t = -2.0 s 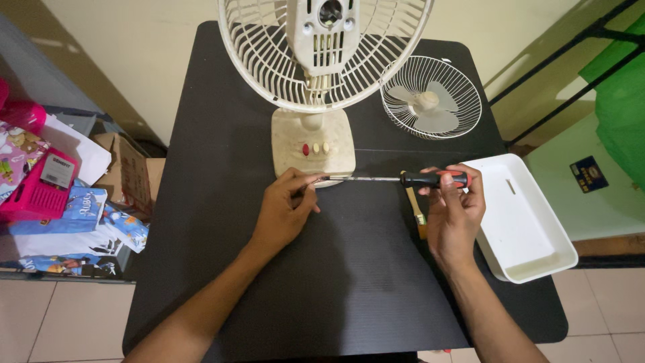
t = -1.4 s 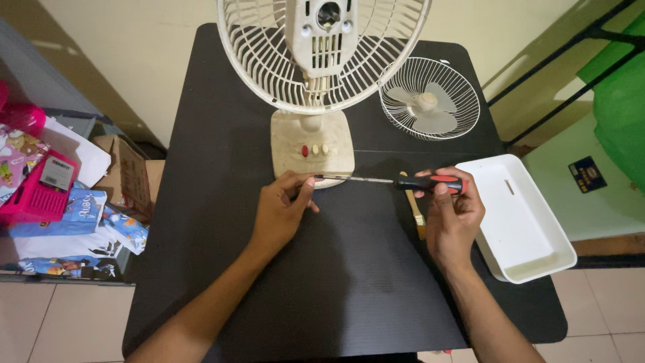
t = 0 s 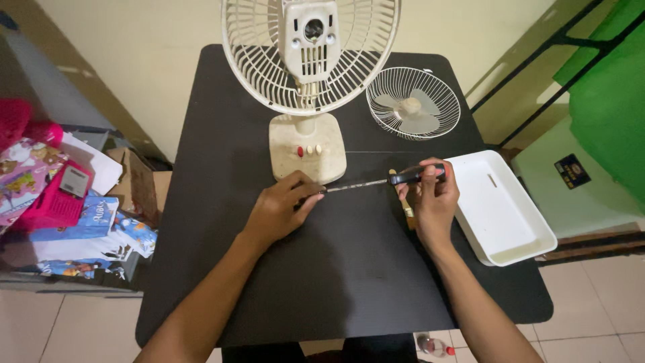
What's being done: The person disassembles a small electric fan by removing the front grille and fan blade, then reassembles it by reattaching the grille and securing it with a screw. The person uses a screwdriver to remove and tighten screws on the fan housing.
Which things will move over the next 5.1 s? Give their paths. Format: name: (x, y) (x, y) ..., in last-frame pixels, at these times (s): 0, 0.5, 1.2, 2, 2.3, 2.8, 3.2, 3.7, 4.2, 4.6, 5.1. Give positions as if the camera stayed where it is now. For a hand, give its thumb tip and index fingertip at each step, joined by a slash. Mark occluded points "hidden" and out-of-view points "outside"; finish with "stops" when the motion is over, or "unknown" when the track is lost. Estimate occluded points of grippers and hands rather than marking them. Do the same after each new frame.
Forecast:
red and black screwdriver: (392, 179) (391, 187) (381, 204) (381, 204) (382, 204) (382, 205) (383, 213) (382, 223) (380, 170) (529, 17) outside
small metal screw: hidden hidden hidden hidden hidden hidden hidden hidden (302, 197) (353, 80) (374, 24)
left hand: (321, 199)/(321, 191) (327, 211)/(320, 204) (314, 214)/(306, 210) (311, 213)/(304, 208) (310, 211)/(304, 207) (313, 212)/(304, 206) (317, 215)/(307, 207) (322, 219)/(317, 210) (327, 211)/(304, 175) (291, 171)/(271, 148) (292, 167)/(269, 143)
right hand: (428, 167)/(419, 164) (422, 171)/(418, 173) (412, 193)/(424, 207) (430, 186)/(423, 218) (434, 187)/(420, 220) (433, 187)/(421, 221) (407, 202)/(422, 209) (375, 225)/(378, 218) (389, 161)/(387, 156) outside/(541, 17) outside

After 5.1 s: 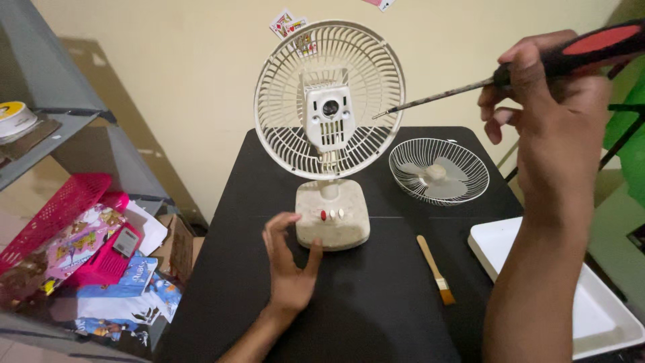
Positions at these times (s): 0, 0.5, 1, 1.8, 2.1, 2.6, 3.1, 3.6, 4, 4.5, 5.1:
red and black screwdriver: (504, 77) (474, 87) (427, 108) (415, 120) (412, 119) (406, 127) (401, 125) (395, 124) (400, 120) (393, 126) (392, 118)
small metal screw: (380, 115) (371, 93) (340, 108) (337, 114) (337, 113) (336, 121) (334, 116) (332, 116) hidden hidden hidden
left hand: (316, 237)/(295, 215) (293, 76)/(235, 33) (326, 124)/(333, 94) (332, 127)/(331, 100) (332, 127)/(332, 101) (331, 127)/(331, 105) (332, 126)/(333, 107) (338, 125)/(333, 111) (340, 123)/(337, 115) (342, 122)/(338, 117) (343, 118)/(338, 108)
right hand: (522, 48)/(510, 69) (474, 81)/(476, 73) (431, 113)/(431, 97) (415, 130)/(417, 111) (413, 130)/(414, 111) (405, 140)/(405, 122) (398, 137)/(400, 118) (391, 139)/(394, 117) (389, 135)/(397, 99) (402, 156)/(413, 118) (422, 140)/(415, 110)

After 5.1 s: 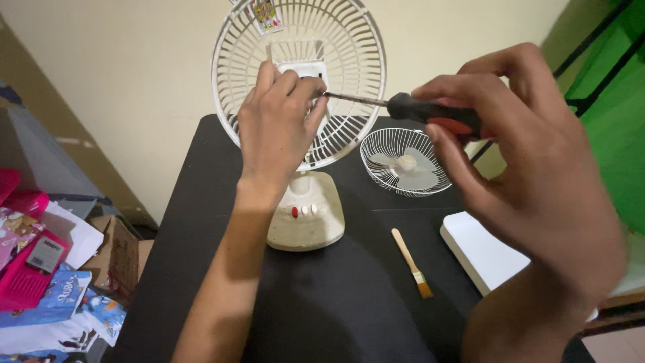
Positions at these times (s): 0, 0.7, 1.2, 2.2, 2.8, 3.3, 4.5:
red and black screwdriver: (398, 106) (409, 107) (408, 121) (423, 119) (423, 123) (420, 123) (425, 119)
left hand: (326, 102)/(320, 90) (322, 109)/(320, 89) (325, 115)/(326, 92) (313, 111)/(325, 98) stops
right hand: (433, 134)/(429, 97) (450, 131)/(459, 82) (447, 150)/(479, 124) (454, 120)/(459, 123) (447, 144)/(472, 138) (444, 128)/(469, 167) (445, 141)/(465, 122)

